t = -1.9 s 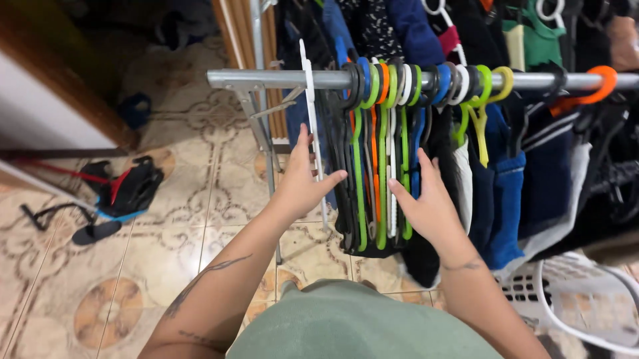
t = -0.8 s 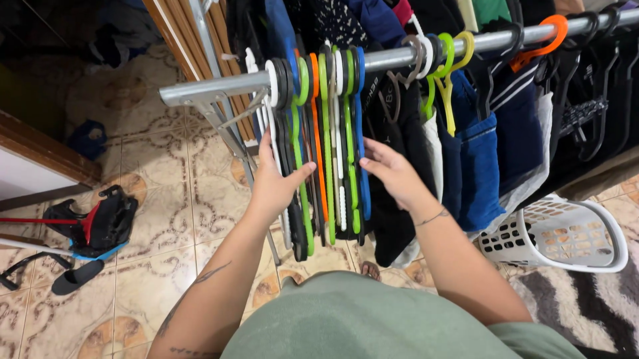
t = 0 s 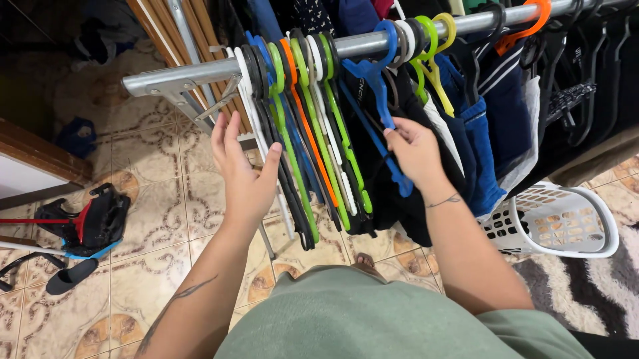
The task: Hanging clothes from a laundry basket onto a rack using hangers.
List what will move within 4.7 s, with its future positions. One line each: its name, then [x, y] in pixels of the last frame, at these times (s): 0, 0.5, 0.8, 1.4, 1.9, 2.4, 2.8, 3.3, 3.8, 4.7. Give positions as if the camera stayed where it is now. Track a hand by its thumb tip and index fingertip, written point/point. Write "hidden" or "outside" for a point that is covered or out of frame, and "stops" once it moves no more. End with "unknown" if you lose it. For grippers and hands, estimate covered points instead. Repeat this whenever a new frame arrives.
bunch of empty plastic hangers: [300, 145] [250, 142] stops
blue plastic hanger: [381, 110] [328, 113] stops
navy striped garment on orange hanger: [507, 115] [507, 115] [507, 115] [507, 115] [507, 115] [507, 115] [475, 93] [541, 104] stops
blue garment on black hanger: [477, 150] [477, 150] [477, 150] [458, 137] [462, 133] [443, 134] [446, 137] [455, 142] [447, 138] [519, 162]
dark garment on yellow hanger: [447, 125] [447, 125] [447, 125] [447, 125] [447, 125] [447, 125] [447, 125] [447, 125] [420, 111] [454, 125]
pale garment on green hanger: [441, 135] [441, 135] [441, 135] [441, 135] [441, 135] [441, 135] [441, 135] [441, 135] [441, 135] [404, 166]
light grey garment on black hanger: [529, 135] [529, 135] [529, 135] [534, 138] [506, 134] [514, 122] [533, 123] stops
black patterned garment on black hanger: [564, 100] [564, 100] [564, 100] [564, 100] [593, 84] [592, 78] [583, 109] stops
left hand: [276, 147]/[235, 114] [334, 173]/[329, 143] [405, 163]/[414, 132] [456, 135]/[438, 88] [443, 131]/[427, 86] [427, 129]/[413, 87] [434, 132]/[418, 89] [450, 126]/[422, 95] [408, 147]/[394, 111] [382, 162]/[360, 130]
right hand: [385, 133]/[381, 123] [443, 116]/[443, 105] [479, 107]/[499, 81] [497, 114]/[509, 86] [575, 94]/[591, 60] [515, 88]/[535, 49] [461, 109]/[477, 59] [442, 116]/[455, 76] [442, 128]/[444, 87] [448, 118]/[442, 84]

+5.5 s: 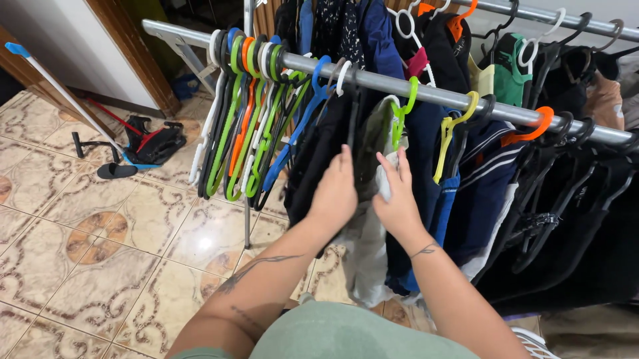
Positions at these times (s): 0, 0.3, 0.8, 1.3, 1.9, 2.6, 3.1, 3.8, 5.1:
bunch of empty plastic hangers: [240, 127] [240, 127] [240, 127] [240, 127] [273, 143] [285, 149] [285, 142] [289, 144] [270, 119]
lime green hanger: [265, 138] [265, 138] [265, 138] [265, 138] [306, 148] [317, 146] [320, 147] [325, 141] [333, 139]
blue plastic hanger: [300, 125] [300, 125] [300, 125] [315, 122] [330, 136] stops
pale garment on green hanger: [377, 199] [395, 196] [383, 210] [388, 208] stops
black garment on white hanger: [321, 165] [341, 168] [361, 167] [355, 184] stops
left hand: [347, 183]/[342, 146] [378, 191]/[373, 156] [366, 186]/[361, 153] [303, 181]/[305, 145] [261, 193]/[263, 170] [260, 191]/[258, 160] [255, 159]/[248, 137] [280, 123]/[285, 121] [253, 130]/[245, 106]
right hand: [374, 197]/[377, 157] [405, 201]/[402, 161] [376, 184]/[375, 151] [331, 190]/[326, 168] [295, 176]/[314, 149] [299, 174]/[314, 145] [303, 164]/[326, 137] [292, 125]/[308, 119] [319, 119]/[325, 128]

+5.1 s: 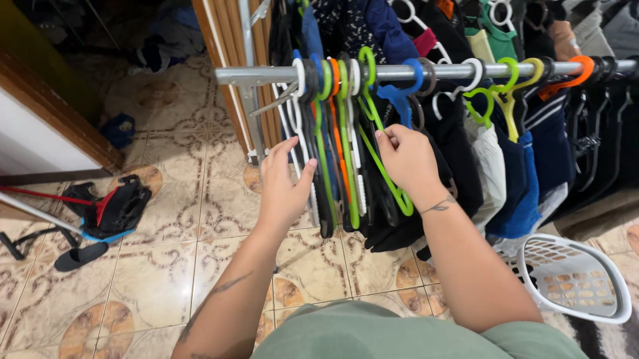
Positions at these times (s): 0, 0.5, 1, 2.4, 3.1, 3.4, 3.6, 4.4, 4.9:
bunch of empty plastic hangers: [329, 148] [294, 137] hidden hidden hidden hidden hidden hidden hidden
lime green hanger: [384, 150] [379, 151] outside outside outside outside outside outside outside
black underwear with lettered waistband: hidden hidden [527, 302] [527, 302] [543, 288] [580, 281] outside outside outside
left hand: [313, 164]/[295, 139] [310, 190]/[302, 166] [533, 353]/[530, 342] [520, 296]/[521, 294] [538, 286]/[536, 282] [573, 276]/[573, 273] [622, 278]/[626, 276] outside outside
right hand: [378, 134]/[383, 141] [389, 163]/[404, 175] outside outside outside outside outside outside outside

